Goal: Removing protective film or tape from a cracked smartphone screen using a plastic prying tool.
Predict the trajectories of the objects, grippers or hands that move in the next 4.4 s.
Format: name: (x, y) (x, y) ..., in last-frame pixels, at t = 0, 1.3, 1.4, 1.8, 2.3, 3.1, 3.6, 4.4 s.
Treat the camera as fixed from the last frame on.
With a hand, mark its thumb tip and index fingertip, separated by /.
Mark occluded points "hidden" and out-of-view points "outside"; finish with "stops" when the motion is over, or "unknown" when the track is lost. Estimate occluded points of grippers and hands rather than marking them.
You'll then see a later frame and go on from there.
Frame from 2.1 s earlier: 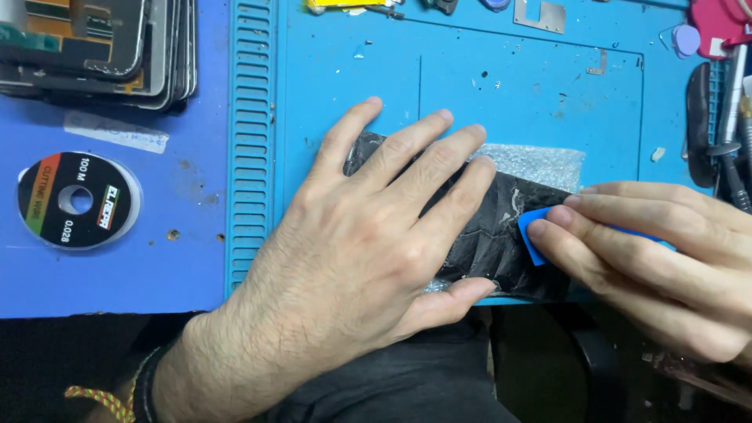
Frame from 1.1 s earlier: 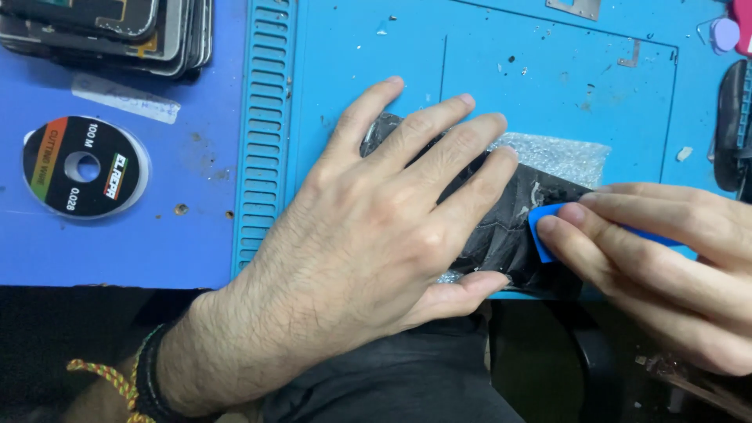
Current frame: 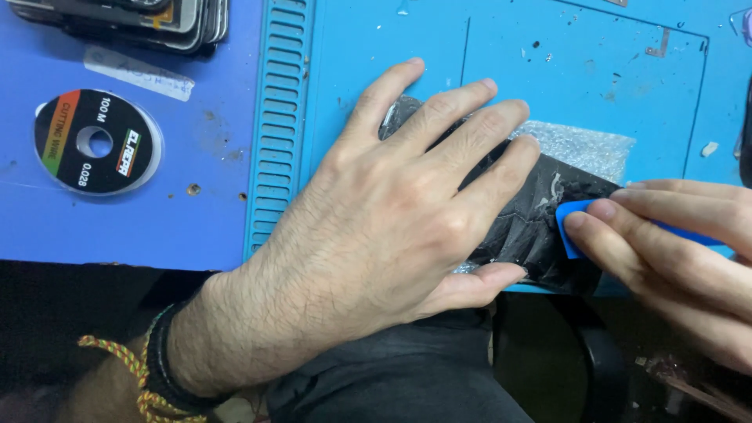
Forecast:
blue plastic pry card: (629, 231) (631, 229) (621, 220) (630, 230) (621, 229) (626, 230) (620, 229) (646, 239)
cracked black smartphone screen: (493, 197) (497, 198) (493, 198) (493, 198) (495, 202) (496, 205) (497, 206) (500, 213)
left hand: (505, 282)/(518, 144) (508, 283)/(518, 146) (505, 284)/(517, 145) (508, 284)/(517, 147) (507, 285)/(524, 150) (508, 289)/(520, 152) (507, 291)/(522, 153) (509, 293)/(522, 159)
right hand: (624, 299)/(566, 212) (632, 293)/(562, 205) (635, 290)/(565, 204) (635, 316)/(565, 215) (630, 289)/(562, 221) (633, 286)/(566, 222) (631, 289)/(565, 220) (652, 267)/(626, 232)

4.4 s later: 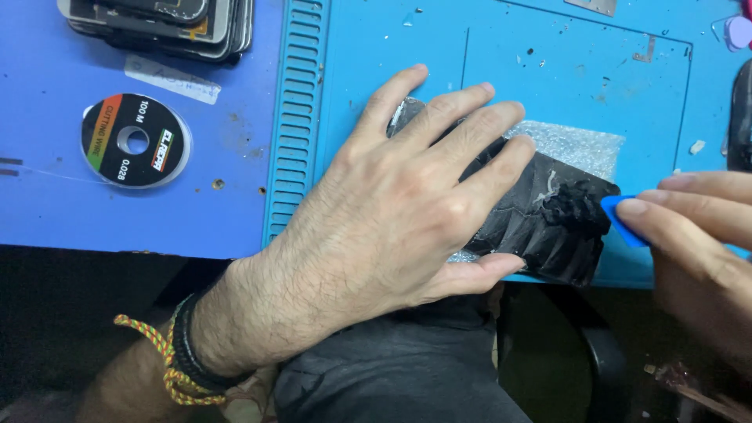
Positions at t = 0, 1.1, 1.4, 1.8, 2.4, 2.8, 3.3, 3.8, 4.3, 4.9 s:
blue plastic pry card: (635, 221) (611, 224) (612, 223) (615, 226) (614, 222) (617, 225) (615, 230) (702, 258) hidden hidden
cracked black smartphone screen: (496, 193) (484, 190) (482, 192) (488, 195) (489, 193) (489, 197) (495, 201) (542, 222) (547, 227) (537, 221)
left hand: (506, 269)/(515, 141) (497, 273)/(501, 141) (498, 272)/(499, 146) (497, 269)/(502, 145) (499, 271)/(512, 143) (501, 272)/(516, 147) (508, 277)/(524, 154) (535, 283)/(572, 155) (542, 287)/(580, 159) (530, 286)/(577, 161)
right hand: (641, 248)/(615, 213) (595, 275)/(544, 218) (598, 259)/(549, 209) (594, 262)/(545, 216) (590, 255)/(545, 214) (595, 249)/(548, 211) (593, 257)/(553, 219) (667, 253)/(684, 219) (626, 262)/(605, 208) (584, 258)/(625, 214)

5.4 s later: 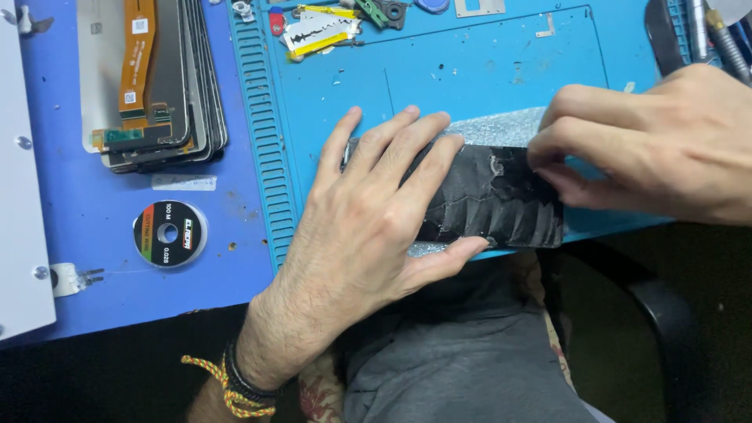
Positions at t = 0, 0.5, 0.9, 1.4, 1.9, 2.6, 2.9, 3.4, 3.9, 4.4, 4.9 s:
cracked black smartphone screen: (452, 194) (450, 192) (446, 198) (466, 204) (454, 203) (441, 177) (443, 180) (447, 177) (452, 178) (457, 174) (452, 178)
small whitish scrap of film: (496, 166) hidden hidden hidden (483, 162) (483, 155) hidden hidden hidden hidden hidden
left hand: (477, 246)/(446, 135) (474, 245)/(445, 134) (472, 254)/(461, 133) (472, 256)/(457, 137) (471, 257)/(449, 140) (464, 231)/(438, 119) (466, 235)/(441, 123) (473, 234)/(447, 124) (479, 233)/(450, 120) (488, 234)/(476, 135) (533, 236)/(532, 153)
right hand: (556, 192)/(532, 154) (553, 185)/(494, 158) (543, 211)/(526, 165) (516, 182)/(521, 155) (558, 175)/(513, 150) (501, 169)/(480, 133) (520, 152)/(485, 129) (626, 122)/(623, 132) (682, 148)/(660, 135) (675, 120)/(655, 94) (634, 130)/(625, 110)

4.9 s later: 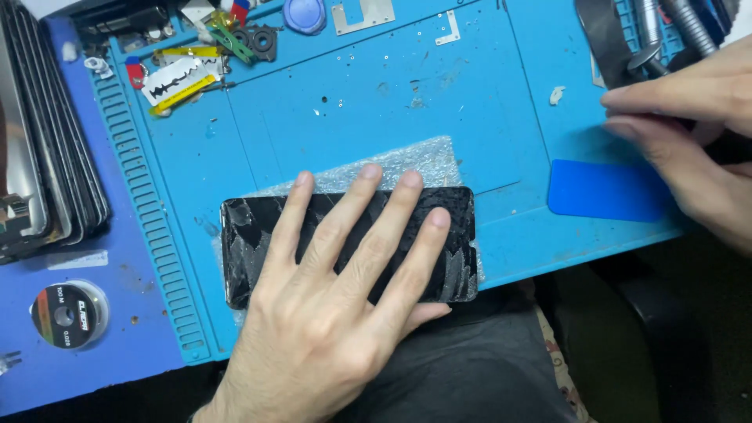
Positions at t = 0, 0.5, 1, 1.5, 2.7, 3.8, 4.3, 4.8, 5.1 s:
blue plastic pry card: (610, 190) (610, 190) (610, 190) (610, 190) (610, 190) (610, 190) (599, 167) (510, 221) (388, 295)
cracked black smartphone screen: (349, 248) (349, 248) (323, 237) (315, 233) (314, 247) (265, 267) (265, 267) (244, 281) (234, 300)
small whitish scrap of film: hidden hidden hidden (617, 123) (568, 124) (534, 108) stops
left hand: (450, 315)/(443, 219) (442, 305)/(430, 264) (363, 282)/(338, 240) (330, 265)/(303, 227) (358, 312)/(311, 189) (303, 340)/(114, 164) (235, 305)/(66, 194) (291, 331)/(224, 202) (270, 345)/(198, 207)
right hand: (622, 132)/(613, 105) (599, 100)/(585, 74) (624, 136)/(571, 112) (693, 129)/(677, 117) (586, 125)/(587, 105) (658, 103)/(663, 86) (643, 157)/(635, 137) unknown

